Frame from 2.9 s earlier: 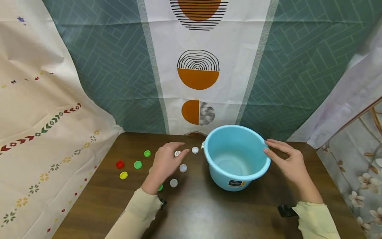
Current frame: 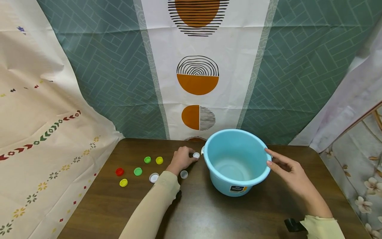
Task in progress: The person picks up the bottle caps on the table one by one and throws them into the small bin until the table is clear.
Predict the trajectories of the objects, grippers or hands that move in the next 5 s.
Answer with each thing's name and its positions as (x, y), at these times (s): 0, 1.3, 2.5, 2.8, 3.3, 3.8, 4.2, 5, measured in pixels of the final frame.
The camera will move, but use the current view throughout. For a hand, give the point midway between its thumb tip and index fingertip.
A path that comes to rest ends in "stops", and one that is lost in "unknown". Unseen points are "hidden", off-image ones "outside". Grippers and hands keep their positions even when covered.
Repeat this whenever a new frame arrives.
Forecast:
white bottle cap: (196, 155) (193, 128) (233, 133) (236, 134) (236, 135) (228, 170) stops
left hand: (195, 156) (192, 129) (232, 136) (236, 136) (236, 137) (236, 136) (229, 133) (181, 125)

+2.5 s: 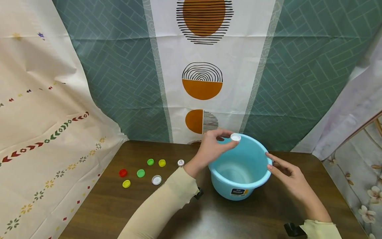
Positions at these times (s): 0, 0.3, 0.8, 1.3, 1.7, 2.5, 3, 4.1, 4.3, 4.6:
white bottle cap: (236, 137) (239, 138) (239, 139) (230, 173) stops
left hand: (235, 139) (238, 140) (238, 140) (238, 140) (232, 136) (185, 128) (175, 143) (178, 163) stops

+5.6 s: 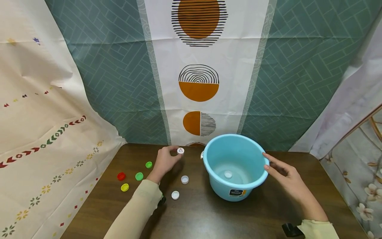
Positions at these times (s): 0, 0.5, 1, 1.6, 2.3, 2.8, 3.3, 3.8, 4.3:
white bottle cap with red print: (180, 151) (187, 139) (197, 132) (217, 131) (236, 136) (241, 138) (236, 175) hidden hidden
left hand: (179, 152) (186, 140) (197, 134) (217, 133) (237, 139) (242, 140) (242, 140) (239, 139) (222, 131)

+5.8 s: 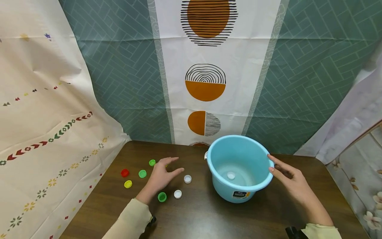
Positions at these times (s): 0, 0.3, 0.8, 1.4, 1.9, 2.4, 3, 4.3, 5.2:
white bottle cap: (187, 179) (187, 179) (187, 179) (188, 179) (185, 175) (176, 157) (171, 148) (189, 131) (212, 130)
left hand: (178, 164) (186, 173) (187, 180) (188, 181) (185, 177) (176, 158) (171, 149) (188, 132) (212, 131)

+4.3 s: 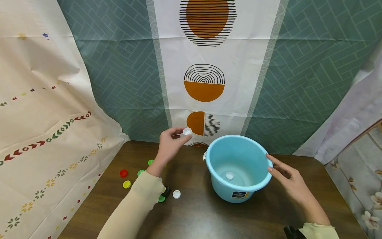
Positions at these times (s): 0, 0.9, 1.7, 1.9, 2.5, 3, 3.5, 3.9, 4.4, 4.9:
white bottle cap: (187, 131) (211, 130) (228, 132) (231, 132) (240, 136) (244, 160) (248, 184) stops
left hand: (187, 133) (211, 132) (228, 133) (232, 134) (241, 139) (241, 140) (241, 140) (236, 138) (211, 124) (177, 129)

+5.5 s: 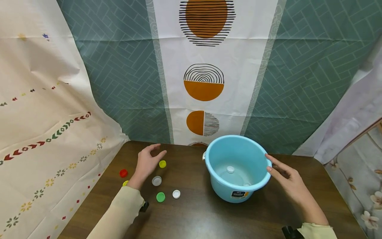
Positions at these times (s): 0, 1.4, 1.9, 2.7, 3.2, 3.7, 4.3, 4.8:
yellow bottle cap: (162, 164) (163, 163) (163, 163) (165, 157) (169, 150) (176, 143) (181, 137) (187, 135)
left hand: (161, 148) (161, 165) (162, 166) (163, 158) (168, 150) (175, 143) (180, 138) (187, 137)

